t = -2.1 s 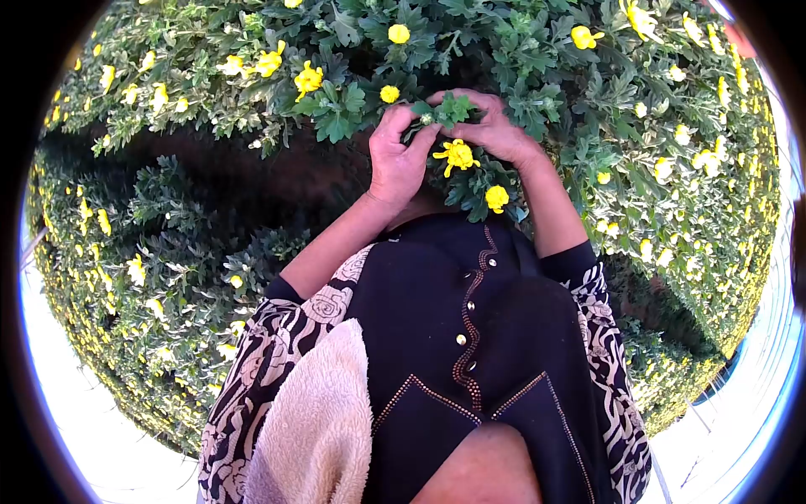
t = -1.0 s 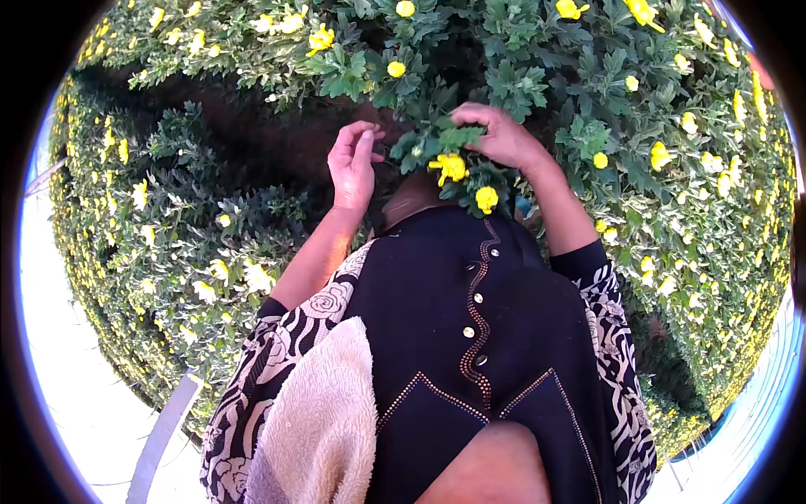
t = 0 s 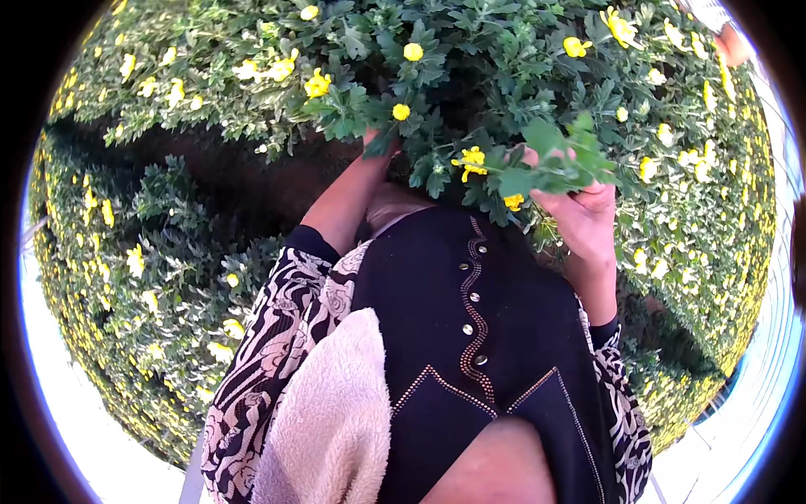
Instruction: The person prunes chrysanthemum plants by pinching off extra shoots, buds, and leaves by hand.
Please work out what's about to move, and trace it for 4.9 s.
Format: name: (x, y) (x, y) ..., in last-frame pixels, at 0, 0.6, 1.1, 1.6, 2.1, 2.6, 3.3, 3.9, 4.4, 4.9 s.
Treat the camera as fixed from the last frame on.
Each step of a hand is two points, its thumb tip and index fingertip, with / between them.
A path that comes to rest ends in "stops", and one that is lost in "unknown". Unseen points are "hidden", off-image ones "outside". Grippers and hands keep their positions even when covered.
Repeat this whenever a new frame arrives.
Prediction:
bunch of leafy chrysanthemum shoots: hidden hidden hidden hidden hidden (519, 89) (523, 108) (549, 88) (542, 104) (545, 24)
left hand: (406, 114)/(408, 110) (384, 167)/(376, 169) (500, 127)/(500, 100) (499, 139)/(509, 124) (491, 62)/(496, 53) (484, 70)/(491, 64) (479, 58)/(470, 64) (520, 84)/(523, 75) (469, 51)/(465, 54) (511, 19)/(513, 5)
right hand: (535, 184)/(539, 156) (550, 243)/(547, 227) (502, 117)/(504, 108) (534, 111)/(536, 111) (497, 83)/(499, 73) (498, 93)/(503, 75) (493, 110)/(498, 92) (527, 87)/(535, 73) (523, 105)/(522, 87) (525, 25)/(529, 14)

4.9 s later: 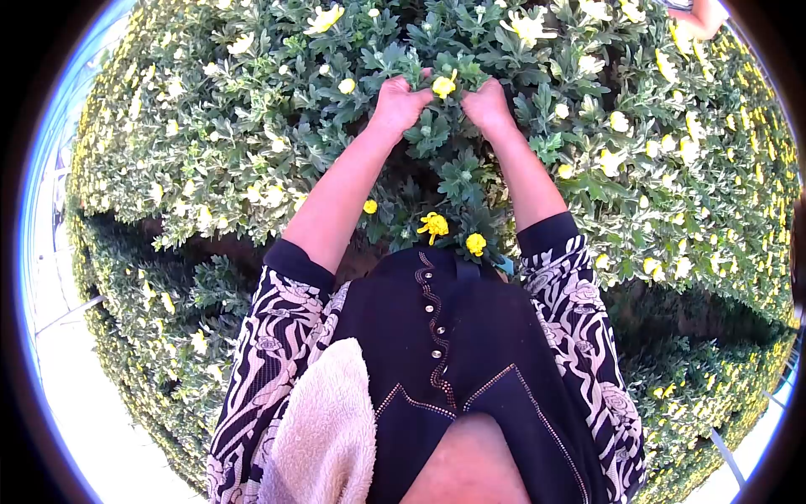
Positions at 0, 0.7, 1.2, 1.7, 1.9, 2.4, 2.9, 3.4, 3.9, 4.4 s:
bunch of leafy chrysanthemum shoots: (471, 76) (498, 90) (479, 99) (494, 104) (492, 63) (479, 22) (499, 51) (495, 46) (506, 41) (519, 46)
left hand: (433, 91)/(433, 73) (427, 82)/(422, 68) (433, 93)/(423, 78) (418, 104)/(421, 91) (420, 115)/(433, 100) (458, 106)/(448, 109) (466, 57)/(455, 51) (462, 48)/(451, 51) (466, 53)/(449, 53) (436, 63)/(433, 64)
right hand: (452, 86)/(454, 72) (470, 97)/(478, 93) (439, 100)/(445, 97) (457, 107)/(467, 100) (454, 76)/(454, 79) (454, 36)/(469, 47) (475, 59)/(476, 62) (472, 61)/(483, 68) (488, 51)/(497, 44) (483, 52)/(488, 53)

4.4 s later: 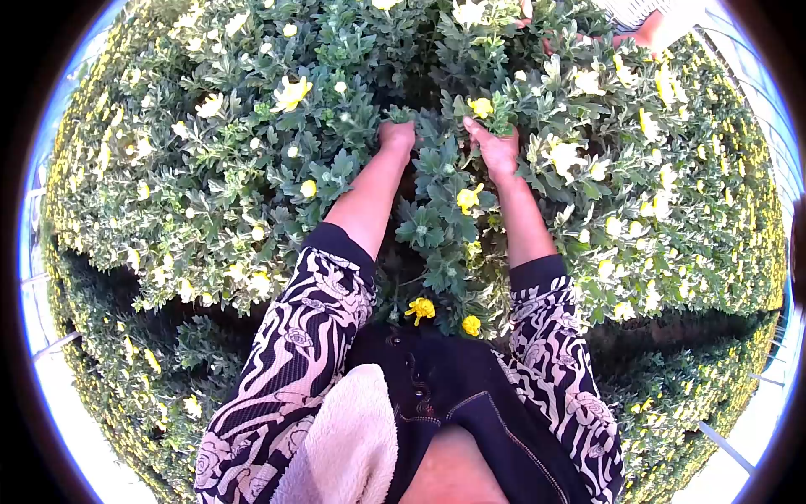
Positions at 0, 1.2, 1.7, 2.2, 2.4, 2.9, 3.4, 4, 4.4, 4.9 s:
bunch of leafy chrysanthemum shoots: (501, 116) (534, 260) (632, 388) (523, 364) hidden hidden hidden hidden hidden hidden
left hand: (412, 123)/(408, 122) (535, 249)/(545, 235) (507, 353)/(533, 337) (429, 356)/(448, 346) (416, 367)/(435, 356) (501, 311)/(511, 284) (535, 281)/(529, 276) (517, 335)/(521, 327) (522, 338)/(528, 322) (609, 337)/(613, 328)
right hand: (464, 122)/(469, 123) (489, 271)/(529, 210) (615, 369)/(627, 361) (538, 371)/(552, 362) (556, 338)/(557, 331) (552, 301)/(546, 292) (524, 292)/(519, 279) (497, 262)/(499, 252) (590, 327)/(593, 320) (588, 301)/(596, 274)

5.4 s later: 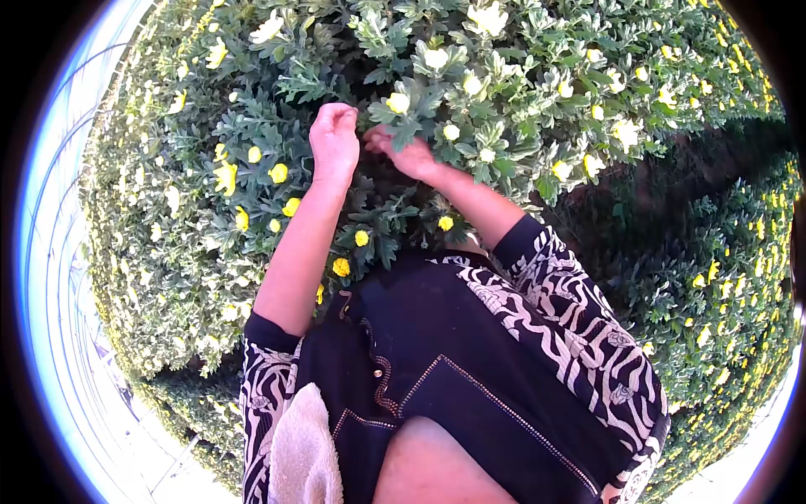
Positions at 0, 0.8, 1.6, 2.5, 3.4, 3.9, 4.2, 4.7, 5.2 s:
bunch of thin bud sprigs: hidden hidden (326, 92) (295, 121) (313, 114) (351, 85) (326, 100) (356, 88) (390, 138)
left hand: (352, 113)/(352, 111) (337, 85)/(334, 76) (342, 108)/(339, 110) (309, 108)/(300, 106) (304, 112)/(303, 106) (329, 127)/(330, 132) (325, 103)/(317, 94) (331, 114)/(334, 123) (376, 155)/(374, 128)
right hand: (377, 139)/(365, 139) (346, 69)/(367, 29) (394, 41)/(402, 37) (325, 98)/(331, 99) (336, 93)/(336, 85) (330, 94)/(330, 89) (326, 96)/(327, 96) (330, 98)/(331, 97) (363, 146)/(360, 130)

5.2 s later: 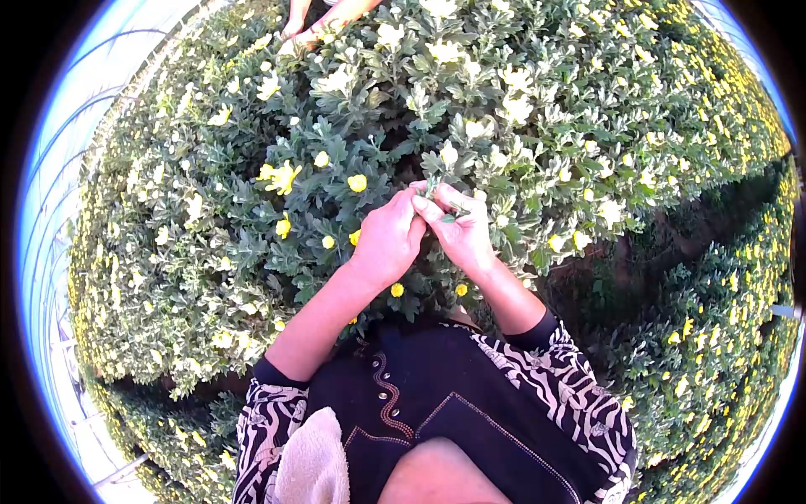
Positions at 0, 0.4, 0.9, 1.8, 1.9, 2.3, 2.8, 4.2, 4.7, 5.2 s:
bunch of thin bud sprigs: (441, 202) (532, 332) hidden hidden hidden hidden hidden hidden hidden hidden
left hand: (424, 213)/(426, 191) (391, 330)/(400, 313) (346, 486)/(354, 500) unknown
right hand: (418, 203)/(416, 190) (524, 314)/(522, 315) (499, 347)/(515, 331) (509, 327)/(517, 313) (506, 330)/(514, 317) (514, 310)/(521, 298) (548, 273)/(548, 265) (519, 184)/(522, 178) (527, 187)/(521, 179) (518, 177)/(514, 174)

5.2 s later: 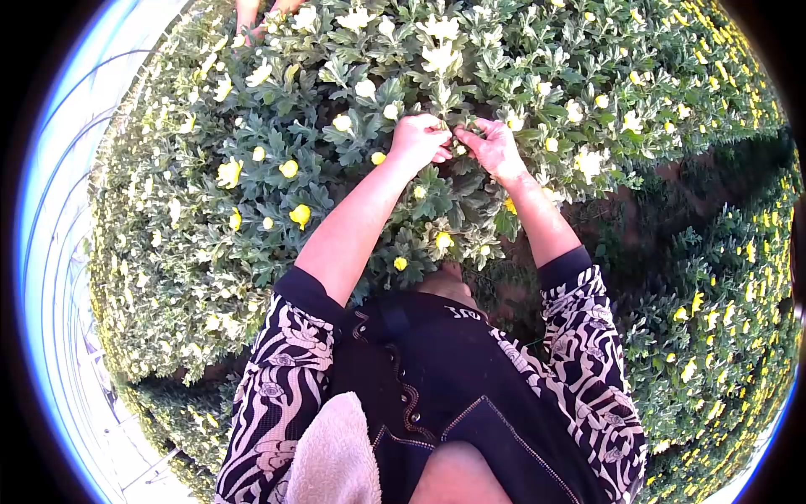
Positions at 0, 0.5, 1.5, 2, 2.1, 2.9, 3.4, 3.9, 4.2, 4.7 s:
small buds with thin stems: (476, 131) (476, 139) (548, 241) hidden hidden hidden hidden hidden hidden hidden
left hand: (449, 134)/(448, 131) (454, 138)/(456, 135) (373, 217)/(374, 218) (292, 337)/(293, 320) (298, 342)/(300, 327) (287, 353)/(290, 354) (239, 359)/(241, 357) (206, 348)/(208, 344) (203, 343)/(205, 339) (202, 241)/(209, 237)
right hand: (457, 133)/(455, 131) (464, 147)/(458, 131) (533, 231)/(527, 224) (550, 242)/(554, 241) (546, 233)/(550, 232) (451, 318)/(455, 310) (309, 295)/(321, 285) (248, 295)/(252, 277) (239, 235)/(248, 210) (246, 221)/(247, 209)

